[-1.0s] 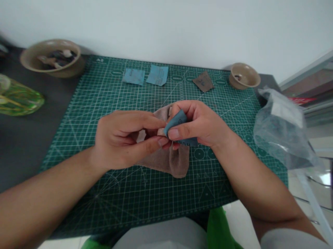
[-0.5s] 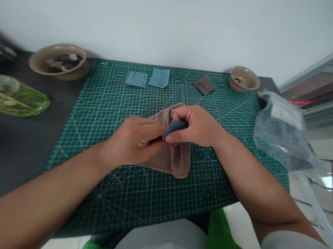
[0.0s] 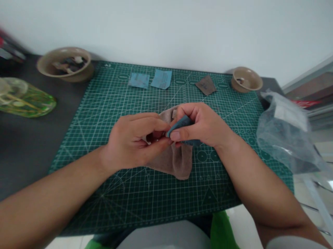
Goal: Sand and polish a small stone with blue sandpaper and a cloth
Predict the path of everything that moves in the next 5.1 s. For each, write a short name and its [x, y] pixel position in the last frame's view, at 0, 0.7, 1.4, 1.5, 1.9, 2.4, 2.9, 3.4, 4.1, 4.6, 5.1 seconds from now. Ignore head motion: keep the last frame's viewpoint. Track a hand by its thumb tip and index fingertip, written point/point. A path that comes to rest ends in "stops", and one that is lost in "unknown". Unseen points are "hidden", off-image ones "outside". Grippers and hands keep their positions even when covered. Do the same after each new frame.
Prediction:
left hand: [172, 137]/[171, 138] [170, 138]/[171, 140] [174, 144]/[170, 140] [174, 146]/[171, 141] [173, 140]/[166, 144] [171, 143]/[167, 139] [169, 139]/[173, 141] [171, 142]/[173, 141] [169, 140]/[168, 145] [173, 143]/[171, 143] [172, 141]/[170, 144]
right hand: [168, 142]/[181, 130] [168, 140]/[180, 132] [172, 145]/[181, 135] [171, 147]/[183, 136] [166, 146]/[182, 136] [179, 139]/[185, 130] [172, 145]/[181, 136] [175, 146]/[183, 137] [168, 146]/[184, 136] [171, 146]/[188, 136] [168, 146]/[188, 136]

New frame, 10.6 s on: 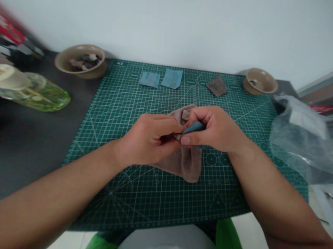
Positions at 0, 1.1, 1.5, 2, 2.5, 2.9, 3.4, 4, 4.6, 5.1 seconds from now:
folded blue sandpaper: [194, 128] [197, 119] [196, 122] [199, 122] [195, 125] [200, 124] [199, 123] [199, 122] [203, 120] [196, 123]
small beige stone: [177, 136] [182, 128] [181, 131] [182, 131] [182, 133] [182, 134] [181, 131] [180, 131] [180, 128] [180, 132]
left hand: [180, 137]/[179, 143] [184, 130]/[188, 128] [184, 134]/[184, 133] [189, 136]/[186, 135] [183, 134]/[181, 137] [189, 142]/[187, 136] [185, 135]/[186, 134] [187, 137]/[186, 130] [185, 135]/[186, 129] [184, 135]/[182, 136]
right hand: [177, 145]/[190, 137] [180, 131]/[194, 127] [179, 136]/[192, 130] [183, 137]/[195, 130] [177, 137]/[189, 132] [185, 142]/[195, 133] [179, 136]/[195, 132] [181, 135]/[199, 131] [189, 133]/[204, 126] [179, 137]/[193, 132]

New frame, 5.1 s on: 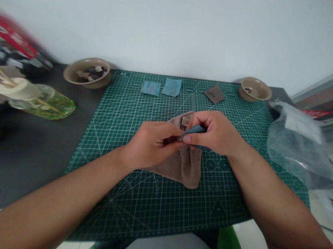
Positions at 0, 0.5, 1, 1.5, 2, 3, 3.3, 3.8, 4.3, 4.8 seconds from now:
folded blue sandpaper: [195, 130] [199, 132] [199, 130] [196, 131] [199, 130] [196, 134] [194, 135] [199, 135] [197, 137] [193, 135]
small beige stone: [180, 138] [180, 139] [180, 139] [179, 140] [180, 139] [180, 143] [179, 145] [179, 142] [181, 145] [179, 145]
left hand: [184, 141]/[182, 143] [187, 146]/[184, 141] [187, 146]/[185, 140] [186, 147]/[183, 144] [187, 147]/[184, 141] [186, 150]/[182, 148] [186, 150]/[180, 150] [186, 152]/[183, 146] [186, 151]/[183, 149] [187, 151]/[182, 150]
right hand: [178, 143]/[193, 138] [185, 144]/[201, 142] [186, 142]/[203, 138] [180, 144]/[195, 141] [184, 143]/[197, 138] [182, 147]/[197, 143] [179, 149]/[187, 144] [186, 151]/[203, 143] [182, 151]/[202, 143] [181, 155]/[186, 145]

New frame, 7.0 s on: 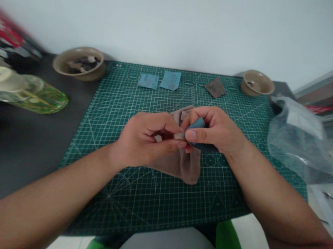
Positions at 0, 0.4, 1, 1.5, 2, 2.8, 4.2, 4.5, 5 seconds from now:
small beige stone: [180, 136] [179, 136] [180, 137] [180, 137] [180, 136] [179, 136] [178, 126] [178, 129] [178, 125]
left hand: [189, 147]/[182, 144] [188, 149]/[183, 144] [190, 149]/[183, 145] [190, 151]/[184, 146] [189, 149]/[182, 143] [190, 152]/[181, 144] [186, 140]/[176, 135] [186, 142]/[177, 136] [185, 139]/[176, 133]
right hand: [184, 143]/[190, 139] [185, 145]/[193, 140] [182, 143]/[188, 139] [183, 142]/[190, 138] [191, 141]/[197, 138] [183, 144]/[190, 140] [186, 132]/[196, 131] [181, 138]/[195, 133] [182, 133]/[196, 131]

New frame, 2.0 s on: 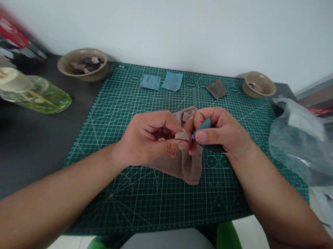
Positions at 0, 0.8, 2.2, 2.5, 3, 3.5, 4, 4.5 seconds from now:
small beige stone: [182, 136] [181, 136] [180, 127] [180, 130] [181, 126] [181, 129] [182, 133] [180, 129]
left hand: [191, 150]/[184, 144] [192, 152]/[183, 145] [188, 141]/[178, 135] [188, 142]/[179, 136] [187, 140]/[178, 134] [191, 143]/[180, 136] [190, 146]/[182, 140] [190, 144]/[180, 137]
right hand: [194, 141]/[199, 139] [186, 144]/[193, 141] [188, 133]/[198, 132] [184, 138]/[197, 134] [184, 134]/[198, 132] [185, 129]/[193, 130] [189, 140]/[199, 136] [188, 136]/[201, 133]

